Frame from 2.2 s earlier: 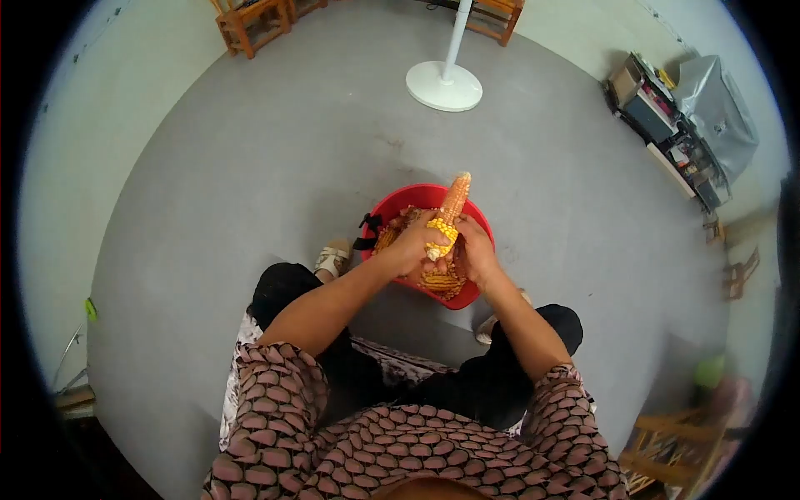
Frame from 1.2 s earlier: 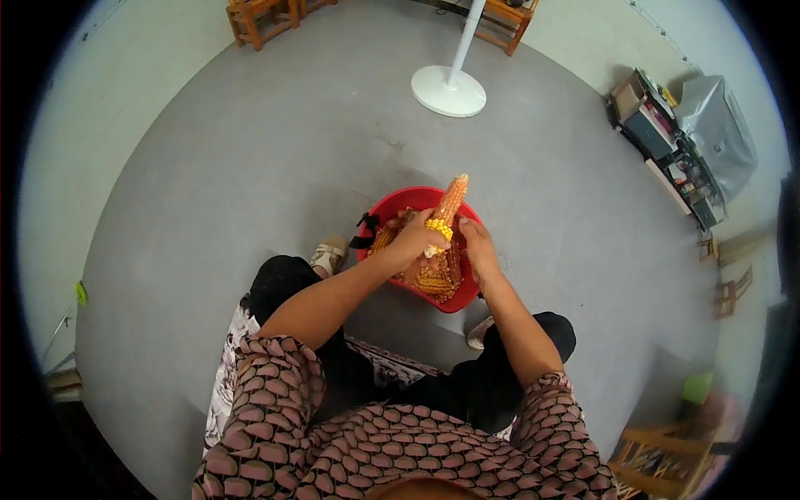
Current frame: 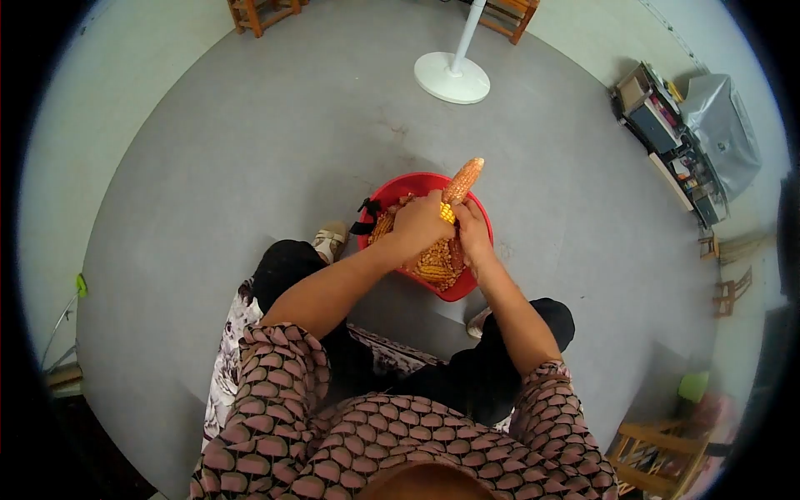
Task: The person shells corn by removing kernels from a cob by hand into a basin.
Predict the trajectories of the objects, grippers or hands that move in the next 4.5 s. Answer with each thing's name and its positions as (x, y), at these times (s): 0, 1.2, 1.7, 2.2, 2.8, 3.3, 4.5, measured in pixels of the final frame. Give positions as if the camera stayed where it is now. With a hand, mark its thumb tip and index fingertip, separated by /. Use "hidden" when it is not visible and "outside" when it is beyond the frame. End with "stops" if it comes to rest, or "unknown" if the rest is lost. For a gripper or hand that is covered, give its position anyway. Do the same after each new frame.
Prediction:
partly shelled corn cob with yellow kernels: (455, 195) (455, 193) (457, 202) (453, 208) (450, 199) (452, 198) (428, 147)
left hand: (453, 232)/(441, 205) (452, 227)/(439, 207) (451, 233)/(438, 212) (442, 243)/(433, 231) (449, 229)/(454, 210) (456, 225)/(457, 212) (427, 190)/(425, 161)
right hand: (455, 200)/(447, 197) (462, 197)/(453, 202) (462, 200)/(450, 204) (458, 207)/(444, 210) (459, 207)/(449, 204) (459, 201)/(448, 203) (446, 252)/(457, 250)

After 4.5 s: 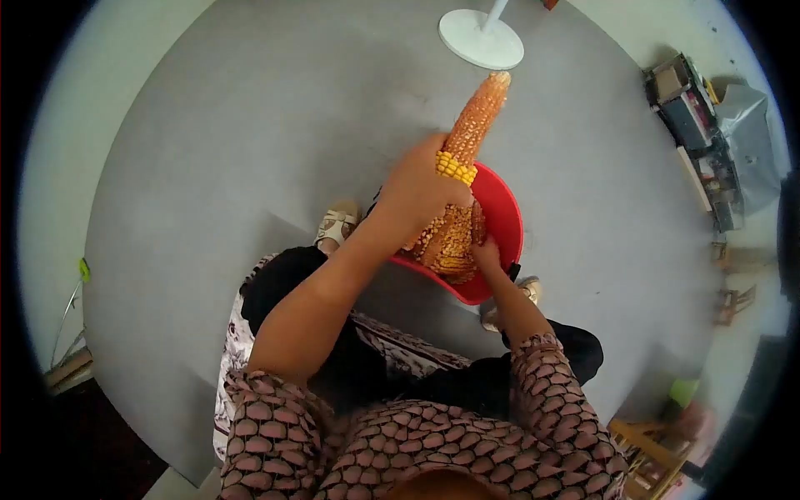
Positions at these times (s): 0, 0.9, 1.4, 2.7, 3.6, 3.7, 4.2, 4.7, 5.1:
partly shelled corn cob with yellow kernels: (468, 135) (480, 143) (479, 138) (492, 182) (497, 185) (498, 184) (496, 182) (506, 178) (503, 180)
left hand: (463, 194)/(462, 152) (484, 194)/(476, 160) (485, 196)/(470, 156) (489, 218)/(495, 185) (489, 220)/(496, 188) (489, 219)/(495, 187) (488, 214)/(497, 185) (506, 226)/(495, 175) (502, 213)/(503, 190)
right hand: (468, 242)/(480, 238) (466, 209)/(463, 208) (439, 228)/(438, 217) (503, 191)/(487, 196) (513, 192)/(492, 196) (513, 193)/(490, 197) (512, 192)/(492, 189) (507, 188)/(494, 179) (519, 189)/(495, 190)

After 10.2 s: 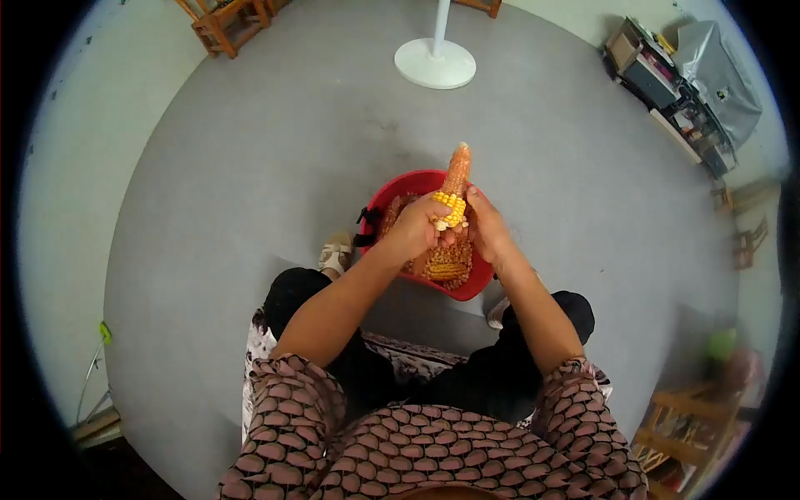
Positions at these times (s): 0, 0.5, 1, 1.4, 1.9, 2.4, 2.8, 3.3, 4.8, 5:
left hand: (447, 209)/(460, 200) (449, 214)/(458, 199) (451, 217)/(459, 198) (452, 213)/(456, 192) (445, 210)/(460, 198) (463, 226)/(460, 203) (460, 219)/(458, 202) (460, 225)/(462, 205) (459, 218)/(462, 199) (463, 224)/(466, 206)

